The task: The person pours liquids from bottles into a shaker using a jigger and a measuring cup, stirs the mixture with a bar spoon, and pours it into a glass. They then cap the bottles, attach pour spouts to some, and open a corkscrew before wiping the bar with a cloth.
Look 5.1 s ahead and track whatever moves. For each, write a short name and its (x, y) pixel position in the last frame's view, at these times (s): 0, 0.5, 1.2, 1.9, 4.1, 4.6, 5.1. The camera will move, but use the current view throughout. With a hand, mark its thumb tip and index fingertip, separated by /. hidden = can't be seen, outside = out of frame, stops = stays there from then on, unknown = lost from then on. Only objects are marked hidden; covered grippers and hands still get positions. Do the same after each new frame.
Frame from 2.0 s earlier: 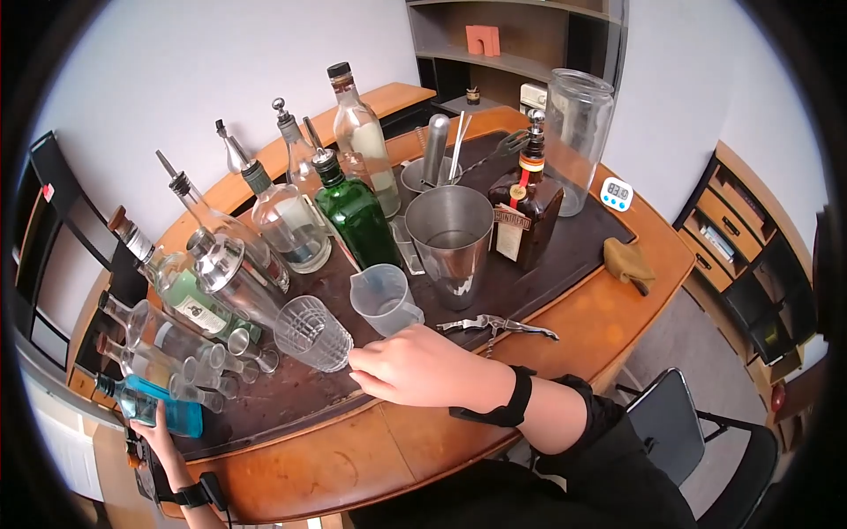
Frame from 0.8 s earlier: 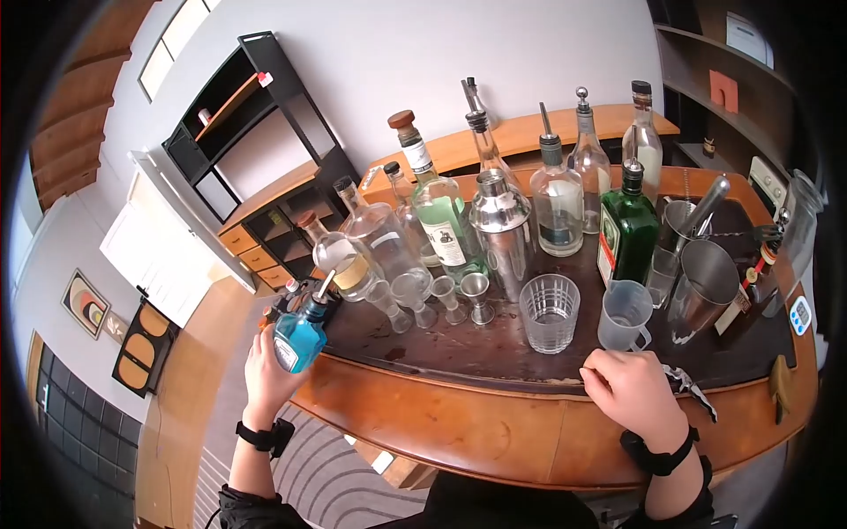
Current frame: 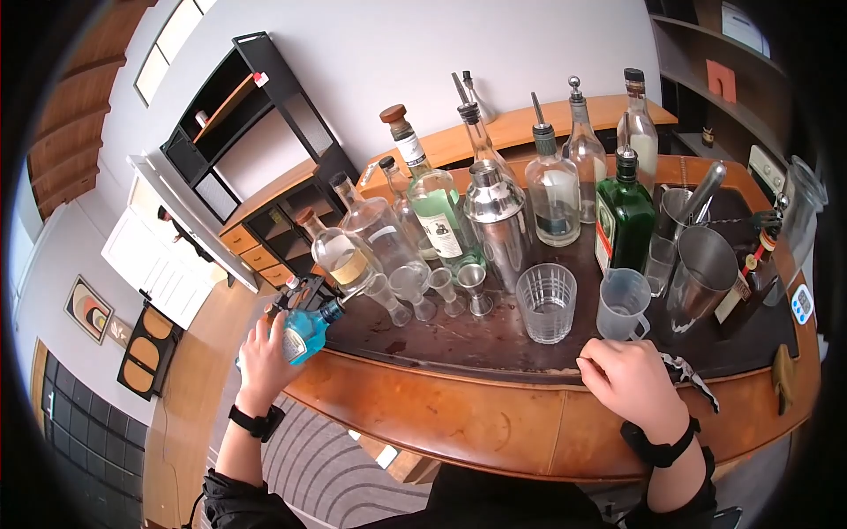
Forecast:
blue gin bottle with pour spout: (298, 337) (290, 334) (287, 329) (285, 326) (289, 326) (302, 323) (307, 321)
left hand: (298, 355)/(281, 315) (286, 355)/(279, 306) (283, 353)/(279, 299) (279, 351)/(279, 296) (281, 351)/(280, 297) (298, 348)/(290, 295) (301, 345)/(297, 291)

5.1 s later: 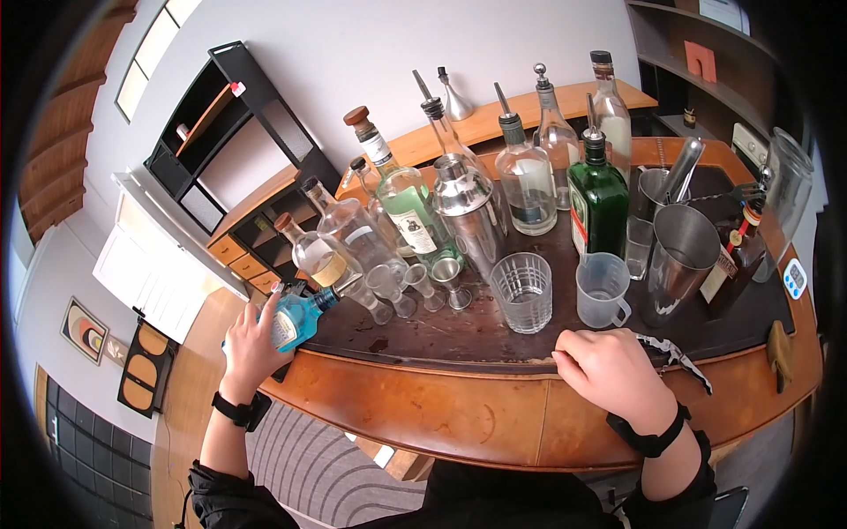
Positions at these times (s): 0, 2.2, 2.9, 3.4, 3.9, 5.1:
blue gin bottle with pour spout: (288, 324) (289, 319) (288, 318) (289, 317) (288, 317) (311, 339)
left hand: (285, 349)/(276, 296) (281, 344)/(279, 286) (280, 342)/(280, 285) (278, 341)/(279, 284) (278, 341)/(280, 284) (320, 359)/(286, 302)

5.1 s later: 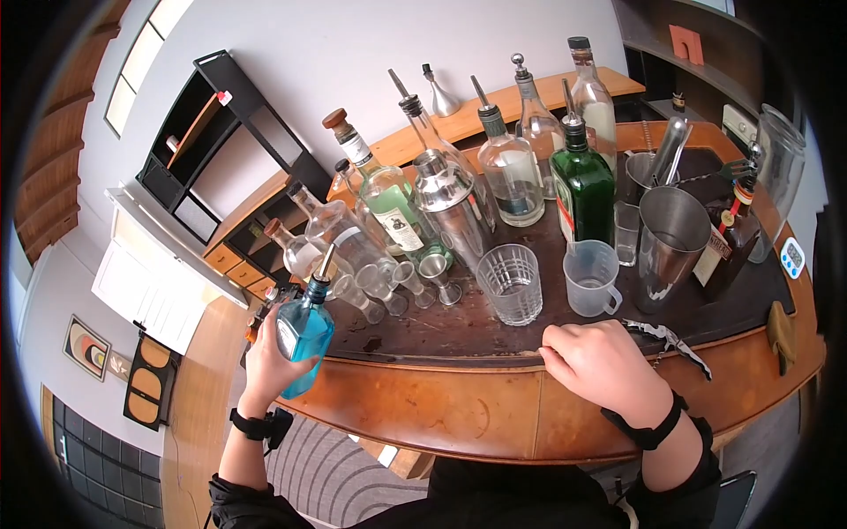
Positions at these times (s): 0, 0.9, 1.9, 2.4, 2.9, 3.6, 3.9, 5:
blue gin bottle with pour spout: (303, 341) (302, 310) (291, 307) stops
Bacardi rum bottle: (396, 216) (396, 216) (396, 216) (396, 216) (395, 214) (327, 177) (276, 217) (380, 321)
brown wooden-topped cork stopper: (335, 119) (335, 119) (335, 119) (335, 119) (339, 119) (262, 64) (170, 107) (232, 245)
left hand: (313, 361)/(278, 306) (304, 305)/(273, 296) (300, 287)/(304, 289) (295, 290)/(296, 294) (285, 291)/(291, 294) (292, 290)/(296, 294) (293, 291)/(297, 294) (344, 375)/(362, 295)
right hand: (547, 353)/(563, 351) (548, 350)/(564, 348) (558, 335)/(560, 335) (316, 205)/(320, 194) (332, 149)/(356, 143) (265, 101)/(284, 90) (191, 134)/(208, 125) (233, 262)/(241, 237)

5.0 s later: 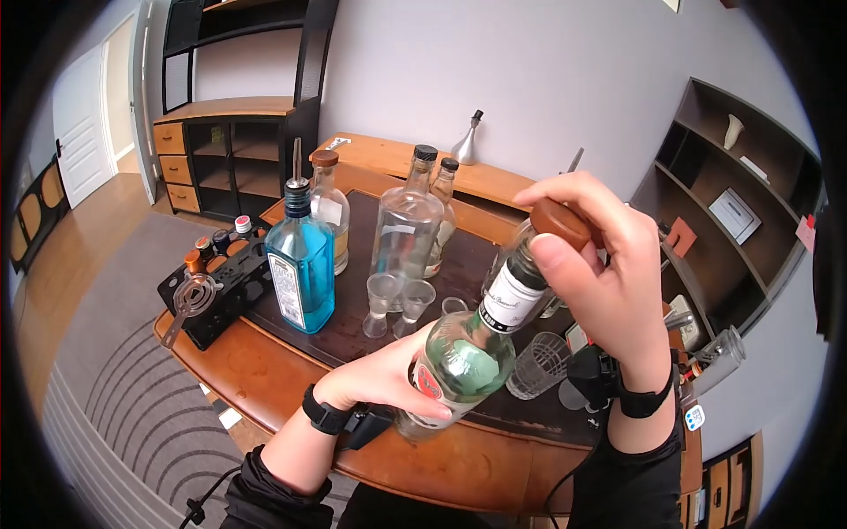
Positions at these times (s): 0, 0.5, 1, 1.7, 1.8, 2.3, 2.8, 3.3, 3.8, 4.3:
Bacardi rum bottle: (463, 360) (462, 359) (469, 364) (472, 349) stops
brown wooden-topped cork stopper: (560, 225) (563, 225) (572, 235) (565, 217) (568, 219) (585, 237) (566, 244) (568, 240) (590, 240) (574, 230)
right hand: (525, 238)/(543, 213) (513, 218)/(541, 222) (527, 219)/(560, 237) (533, 197)/(570, 230) (538, 203)/(574, 233) (544, 212)/(577, 237) (563, 200)/(572, 236) (551, 210)/(571, 236) (564, 213)/(570, 225) (559, 205)/(554, 230)

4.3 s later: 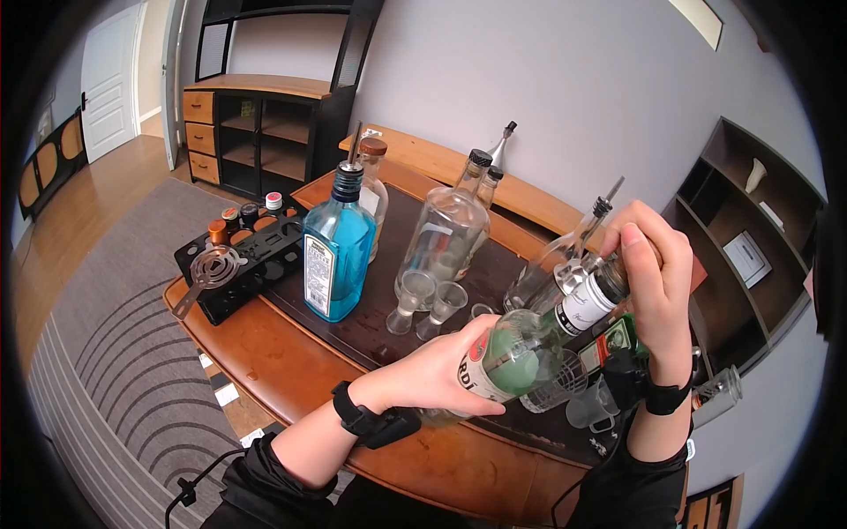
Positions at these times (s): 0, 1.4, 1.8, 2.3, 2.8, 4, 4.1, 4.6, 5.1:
Bacardi rum bottle: (508, 357) (489, 345) (487, 344) (488, 348) (428, 332) (436, 330) stops
brown wooden-topped cork stopper: (635, 257) (608, 426) (601, 424) (606, 422) (611, 418) (610, 418) (610, 417) (603, 416) (603, 416)
left hand: (498, 411)/(513, 328) (486, 399)/(492, 322) (495, 398)/(482, 307) (507, 383)/(480, 292) (420, 369)/(441, 276) (418, 361)/(467, 291) (418, 361)/(468, 293) (416, 359)/(466, 290) (416, 358)/(466, 286)
right hand: (624, 232)/(614, 253) (617, 400)/(595, 419) (608, 401)/(592, 417) (614, 401)/(601, 419) (620, 397)/(607, 414) (619, 397)/(606, 415) (619, 397)/(606, 414) (614, 398)/(598, 413) (613, 400)/(597, 413)

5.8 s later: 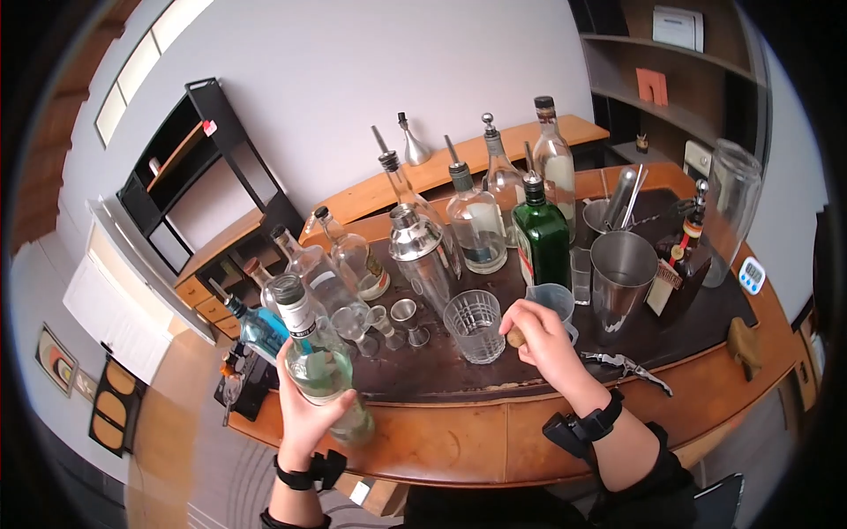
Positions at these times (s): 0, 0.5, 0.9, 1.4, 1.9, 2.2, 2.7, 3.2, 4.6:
Bacardi rum bottle: (322, 373) (353, 387) (356, 392) (355, 392) (356, 393) (346, 392) (348, 401) (347, 405) (367, 259)
brown wooden-topped cork stopper: (516, 337) (305, 261) (236, 323) (241, 323) (257, 319) (244, 320) (253, 317) (260, 315) (313, 176)
left hand: (355, 394)/(294, 337) (392, 422)/(332, 353) (390, 428)/(329, 357) (387, 430)/(326, 358) (388, 431)/(326, 360) (377, 427)/(323, 359) (384, 435)/(322, 368) (364, 439)/(317, 370) (371, 246)/(338, 224)
right hand: (513, 314)/(508, 336) (273, 275)/(302, 274) (223, 328)/(233, 319) (230, 333)/(238, 327) (245, 325)/(249, 322) (230, 328)/(242, 325) (233, 346)/(247, 340) (433, 353)/(409, 288) (556, 345)/(549, 339)

